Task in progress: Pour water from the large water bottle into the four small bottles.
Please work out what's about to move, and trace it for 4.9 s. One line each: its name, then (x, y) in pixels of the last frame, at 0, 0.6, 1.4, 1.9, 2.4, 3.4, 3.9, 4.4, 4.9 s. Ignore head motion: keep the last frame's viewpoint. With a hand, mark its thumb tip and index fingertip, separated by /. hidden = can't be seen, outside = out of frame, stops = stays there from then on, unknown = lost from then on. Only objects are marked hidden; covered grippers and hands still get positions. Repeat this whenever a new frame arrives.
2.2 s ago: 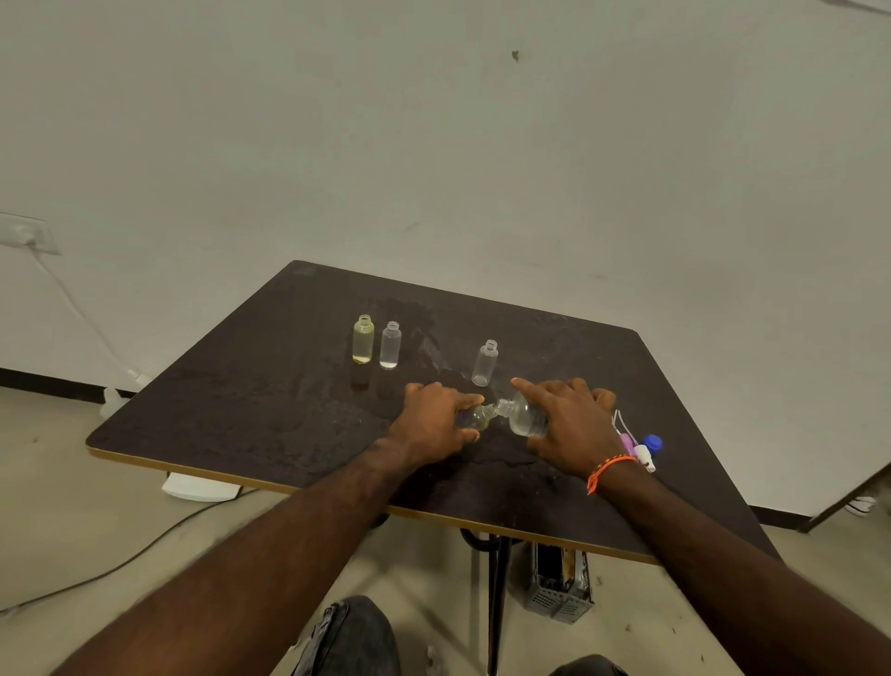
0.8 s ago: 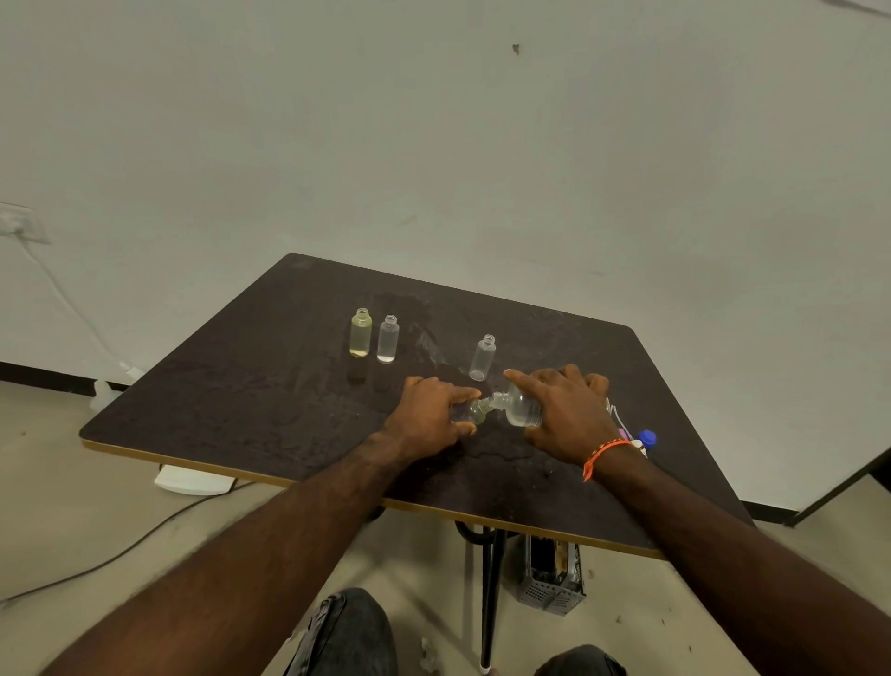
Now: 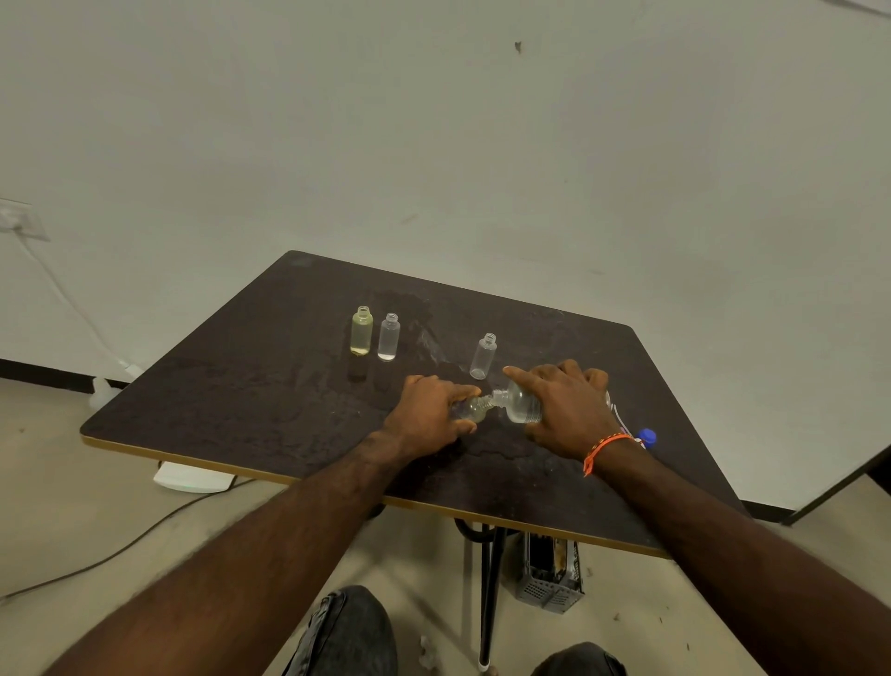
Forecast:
large clear water bottle with blue label: (526, 404) (525, 405) (505, 397) (513, 402) (517, 402) (557, 399) (554, 400) (536, 382) (533, 392)
small purple-tinted bottle: (466, 410) (467, 410) (456, 407) (429, 371) (426, 348) stops
small clear bottle: (483, 355) (483, 355) (483, 355) (483, 355) (483, 355) (486, 353) (484, 395) (468, 393) (469, 403)
left hand: (476, 422)/(476, 380) (475, 426)/(475, 382) (462, 416)/(456, 377) (439, 377)/(427, 357) (431, 355)/(418, 333) (503, 361)/(476, 330) (496, 398)/(490, 379) (476, 403)/(468, 373) (478, 408)/(470, 374)
right hand: (519, 419)/(511, 358) (518, 419)/(510, 359) (491, 417)/(507, 361) (498, 400)/(527, 359) (501, 404)/(531, 359) (541, 401)/(571, 361) (537, 403)/(569, 363) (520, 403)/(535, 349) (528, 407)/(527, 346)

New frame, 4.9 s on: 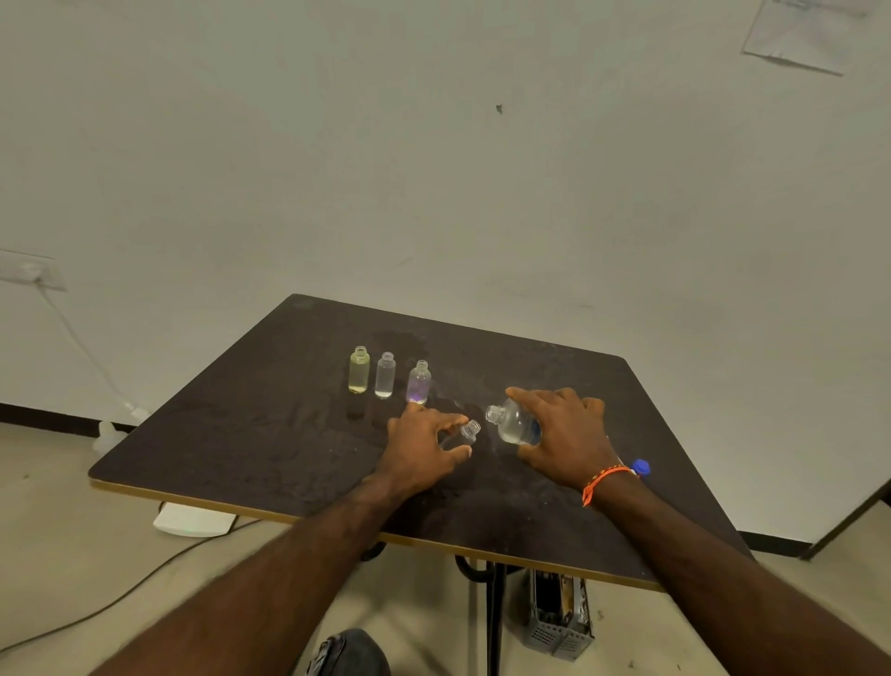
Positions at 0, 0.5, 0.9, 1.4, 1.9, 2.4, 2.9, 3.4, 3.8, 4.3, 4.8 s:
small clear bottle: (461, 438) (464, 438) (469, 438) (471, 441) (473, 444) (474, 445) (475, 446) (475, 448) stops
left hand: (469, 442)/(462, 409) (474, 444)/(468, 409) (480, 446)/(472, 411) (481, 449)/(475, 412) (481, 453)/(476, 415) (482, 453)/(478, 417) (483, 455)/(479, 418) stops
right hand: (516, 440)/(514, 381) (519, 441)/(514, 381) (521, 442)/(515, 382) (524, 443)/(516, 385) (525, 446)/(516, 387) (529, 445)/(517, 388) (528, 448)/(515, 390) (529, 451)/(517, 392) (530, 453)/(515, 394) (529, 453)/(514, 395) (510, 460)/(517, 401)

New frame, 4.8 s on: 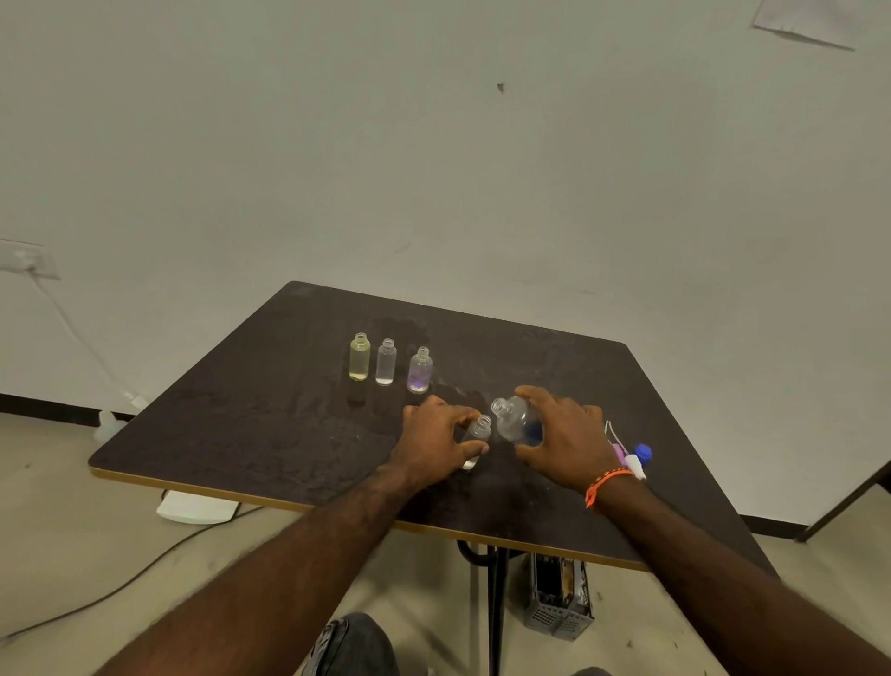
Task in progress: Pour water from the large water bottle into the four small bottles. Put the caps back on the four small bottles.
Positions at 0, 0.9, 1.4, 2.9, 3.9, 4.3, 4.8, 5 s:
large clear water bottle with blue label: (521, 421) (531, 432) (536, 434) (578, 377) stops
small clear bottle: (475, 440) (465, 425) hidden (466, 434) stops
pink flip-top cap: hidden (592, 440) (592, 440) (592, 440) (545, 414) (525, 403) (473, 403) (471, 399)
left hand: (485, 441)/(480, 411) (477, 426)/(464, 397) (526, 450)/(517, 384) (559, 370)/(551, 335) (482, 432)/(462, 412) stops
right hand: (513, 446)/(520, 387) (514, 442)/(553, 393) (524, 445)/(554, 393) (603, 402)/(626, 372) (589, 435)/(584, 434) (519, 397)/(520, 388) (472, 395)/(472, 391) (462, 395)/(478, 400)

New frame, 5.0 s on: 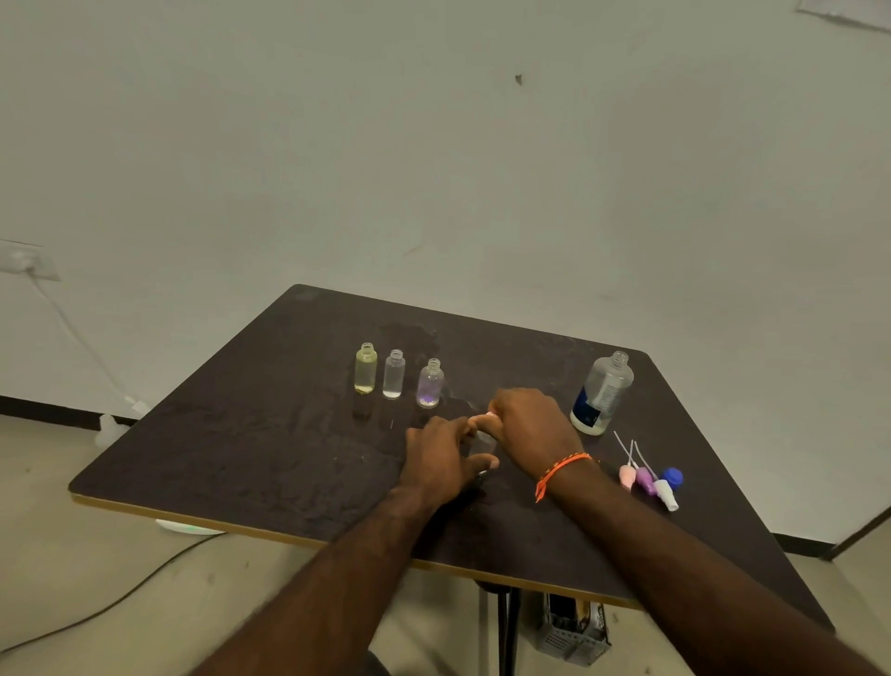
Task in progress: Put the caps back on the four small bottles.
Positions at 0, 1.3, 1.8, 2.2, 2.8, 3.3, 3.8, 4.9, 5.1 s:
small clear bottle: (482, 449) (482, 449) (480, 450) (479, 449) (479, 451) (488, 430) (495, 400) stops
pink flip-top cap: (487, 420) (492, 418) (490, 420) (490, 422) (492, 419) (497, 406) (502, 378) stops
left hand: (496, 453)/(478, 429) (494, 456)/(475, 438) (492, 458)/(475, 441) (493, 458)/(473, 441) (494, 461)/(473, 440) (496, 438)/(478, 440) (498, 407)/(486, 415) (432, 388)/(417, 380) (438, 396)/(425, 389)
right hand: (477, 415)/(495, 420) (482, 428)/(500, 420) (477, 431)/(490, 391) (483, 429)/(487, 395) (481, 427)/(493, 408) (494, 424)/(501, 406) (499, 396)/(506, 377) (447, 394)/(448, 369) (447, 399)/(450, 375)

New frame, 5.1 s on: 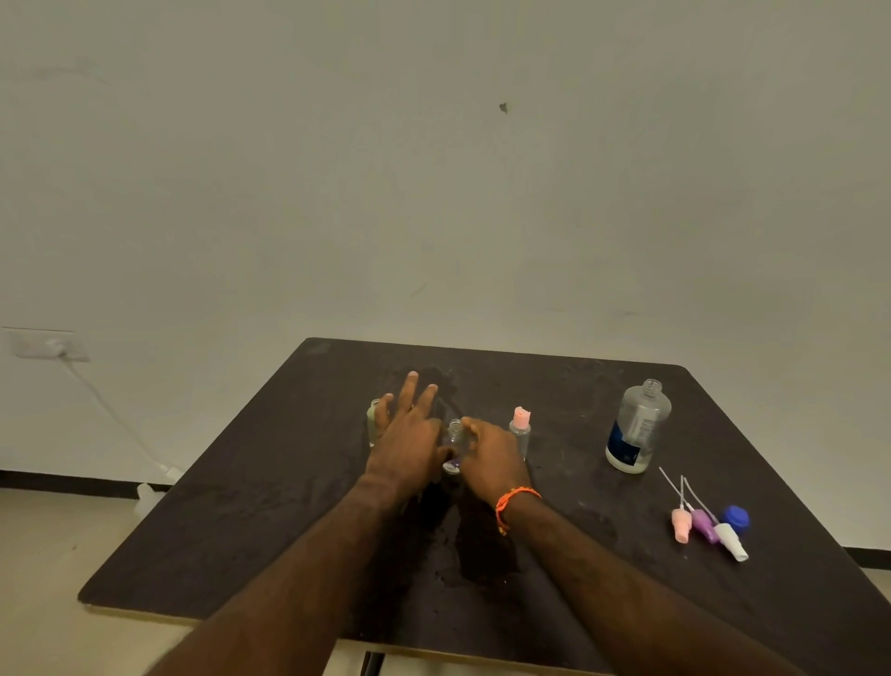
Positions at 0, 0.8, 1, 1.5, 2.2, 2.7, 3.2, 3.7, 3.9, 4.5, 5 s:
small purple-tinted bottle: (454, 446) (543, 525) stops
pink spray cap with tube: (681, 524) (681, 524) (678, 522) (670, 517) (668, 517) (663, 527) (607, 468) (556, 489) stops
left hand: (456, 450)/(442, 443) (559, 534)/(547, 499) (559, 533)/(546, 500) (549, 530)/(534, 490) (556, 532)/(538, 496) (555, 534)/(536, 497) (557, 535)/(540, 502) (559, 537)/(540, 506) (557, 537)/(537, 509) (551, 534)/(550, 500) (551, 536)/(549, 503)
right hand: (465, 454)/(467, 425) (575, 514)/(573, 496) (652, 511)/(656, 519) (670, 520)/(677, 514) (673, 517)/(679, 510) (667, 527)/(683, 509) (618, 461)/(632, 408) (561, 482)/(550, 431) (542, 490)/(534, 442) (528, 504)/(554, 453) (536, 502)/(554, 448)

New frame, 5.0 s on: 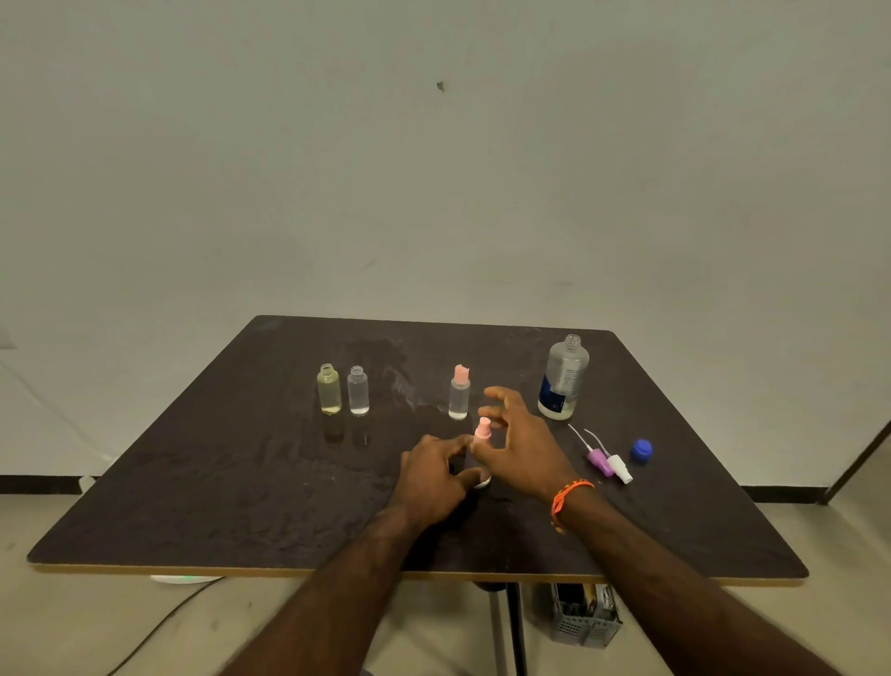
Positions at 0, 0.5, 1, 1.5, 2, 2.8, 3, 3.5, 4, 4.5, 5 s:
small purple-tinted bottle: (477, 461) (478, 462) (478, 463) (431, 417) (435, 391) stops
small clear bottle: (358, 390) (358, 390) (358, 390) (358, 390) (358, 390) (358, 390) (358, 390) (358, 390) (362, 394) (441, 442) (486, 464)
pink spray cap with tube: (483, 429) (482, 428) (483, 429) (433, 389) (437, 370) stops
left hand: (485, 470)/(484, 443) (492, 471)/(486, 442) (484, 472)/(481, 447) (438, 424)/(431, 412) (439, 412)/(430, 396) (368, 382)/(346, 360) (365, 383)/(344, 355) (356, 391)/(335, 355) (367, 396)/(353, 390) (447, 443)/(435, 429) (497, 460)/(487, 440)
right hand: (469, 438)/(486, 393) (469, 443)/(497, 409) (477, 440)/(493, 429) (452, 424)/(448, 406) (450, 420)/(439, 406) (390, 411)/(382, 382) (380, 408)/(375, 382) (377, 405)/(378, 371) (368, 399)/(363, 379) (454, 432)/(442, 426) (526, 454)/(521, 429)

